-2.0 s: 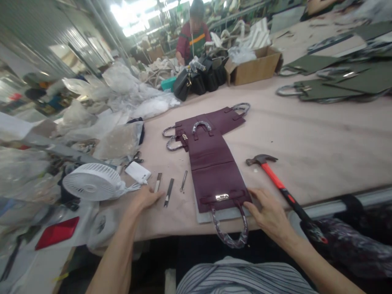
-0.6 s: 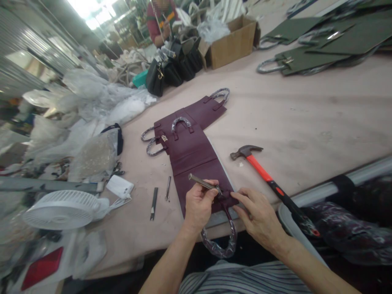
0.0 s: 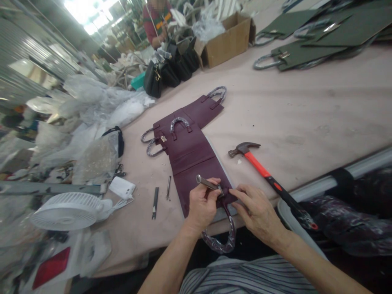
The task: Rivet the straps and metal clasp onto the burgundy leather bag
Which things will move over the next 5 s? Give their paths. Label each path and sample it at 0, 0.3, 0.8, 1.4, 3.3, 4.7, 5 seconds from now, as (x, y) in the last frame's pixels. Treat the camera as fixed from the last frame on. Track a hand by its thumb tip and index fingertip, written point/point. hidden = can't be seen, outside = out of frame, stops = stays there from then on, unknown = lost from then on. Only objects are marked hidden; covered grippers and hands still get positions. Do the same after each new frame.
red and black claw hammer: (266, 176) (266, 176) (266, 176) (266, 181) (296, 220) (260, 177) (260, 177)
wide two-prong metal punch: (208, 184) (204, 182) (212, 190) (217, 187) (222, 188) (135, 198) (133, 206)
left hand: (216, 189)/(218, 183) (214, 187)/(216, 183) (219, 192)/(221, 189) (222, 192)/(224, 187) (224, 192)/(227, 191) (138, 206)/(138, 208) (180, 203)/(181, 201)
right hand: (236, 201)/(230, 192) (246, 209)/(234, 201) (246, 208)/(235, 203) (269, 192)/(270, 186) (317, 230)/(336, 236) (227, 194)/(219, 187) (222, 193)/(216, 191)

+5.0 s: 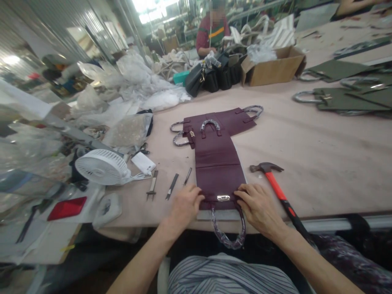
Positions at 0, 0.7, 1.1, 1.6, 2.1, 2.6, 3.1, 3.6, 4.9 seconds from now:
flat dark metal chisel punch: (172, 186) (172, 186) (172, 186) (173, 179) (173, 183) (201, 186) (209, 196) (211, 196) (217, 196)
left hand: (198, 194)/(198, 193) (207, 205)/(211, 207) (202, 210)/(213, 206) (171, 180)/(170, 180) (173, 189)/(171, 192) (210, 193)/(206, 187) (214, 198)/(215, 194) (215, 197)/(218, 195) (219, 199)/(222, 195)
right hand: (240, 198)/(234, 194) (244, 200)/(239, 205) (245, 203)/(235, 204) (230, 201)/(226, 199) (231, 200)/(227, 200) (231, 200)/(227, 200) (232, 200)/(228, 200) (231, 200)/(228, 201) (280, 198)/(280, 195)

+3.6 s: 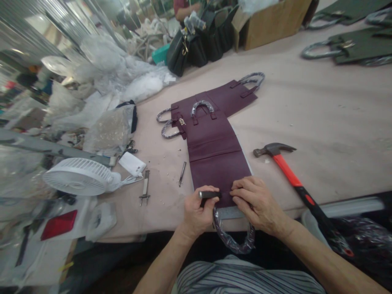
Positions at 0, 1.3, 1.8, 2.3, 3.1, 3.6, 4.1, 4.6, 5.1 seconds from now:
red and black claw hammer: (296, 184) (297, 185) (327, 192) (315, 185) (305, 179) stops
flat dark metal chisel punch: (210, 194) (217, 193) (219, 189) (220, 188) (221, 191) (215, 195) (211, 197) (211, 195) (213, 194)
left hand: (215, 196)/(218, 193) (219, 197)/(223, 192) (221, 197)/(224, 192) (221, 196)/(224, 194) (224, 197)/(227, 192) (219, 195)/(222, 193) (217, 197)/(219, 194) (219, 195)/(221, 192) (221, 194)/(224, 191)
right hand: (235, 197)/(230, 197) (294, 184)/(293, 180) (306, 200)/(299, 204) unknown

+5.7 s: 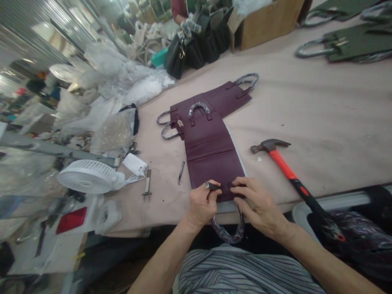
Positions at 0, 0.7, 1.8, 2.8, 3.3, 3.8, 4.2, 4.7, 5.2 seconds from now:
red and black claw hammer: (292, 178) (291, 185) hidden (281, 175) stops
flat dark metal chisel punch: (213, 186) (214, 183) (221, 183) (175, 165) (172, 170) (170, 174) (168, 178) stops
thin round metal punch: (181, 172) (181, 172) (181, 172) (181, 172) (181, 172) (175, 164) (205, 181) (208, 183) (211, 184)
left hand: (217, 188)/(221, 186) (218, 187)/(221, 185) (223, 189)/(224, 187) (178, 166)/(182, 167) (177, 169)/(177, 171) (180, 161)/(180, 165) (208, 180)/(209, 179) (209, 182)/(212, 182) (212, 185)/(218, 185)
right hand: (240, 194)/(234, 190) (276, 176)/(281, 180) unknown

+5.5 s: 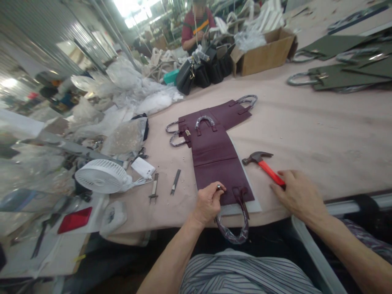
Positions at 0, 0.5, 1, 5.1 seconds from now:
red and black claw hammer: (279, 181) (278, 180) (318, 187) (285, 174)
thin round metal punch: (220, 189) (224, 188) (225, 184) (189, 171)
left hand: (220, 190)/(225, 190) (223, 191)/(227, 191) (224, 191)/(228, 191) (205, 141)/(205, 138)
right hand: (269, 181)/(273, 175) (272, 177)/(275, 187) (277, 199)/(288, 210) unknown

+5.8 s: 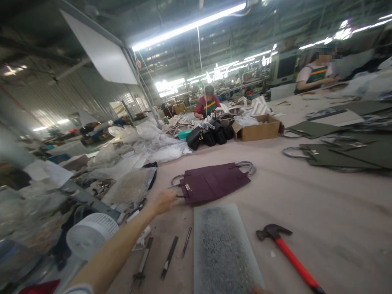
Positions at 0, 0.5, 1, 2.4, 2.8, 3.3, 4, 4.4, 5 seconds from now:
burgundy leather bag panel with handles: (214, 182) (202, 223) (218, 235) stops
wide two-prong metal punch: (144, 261) (144, 261) (144, 261) (145, 244) (141, 256) (160, 286) (162, 291) (175, 292) (178, 293)
left hand: (174, 198)/(171, 198) outside outside (154, 256)/(151, 251) (139, 266)/(136, 265) (164, 288)/(162, 283) (175, 292)/(176, 285) outside/(189, 291) outside

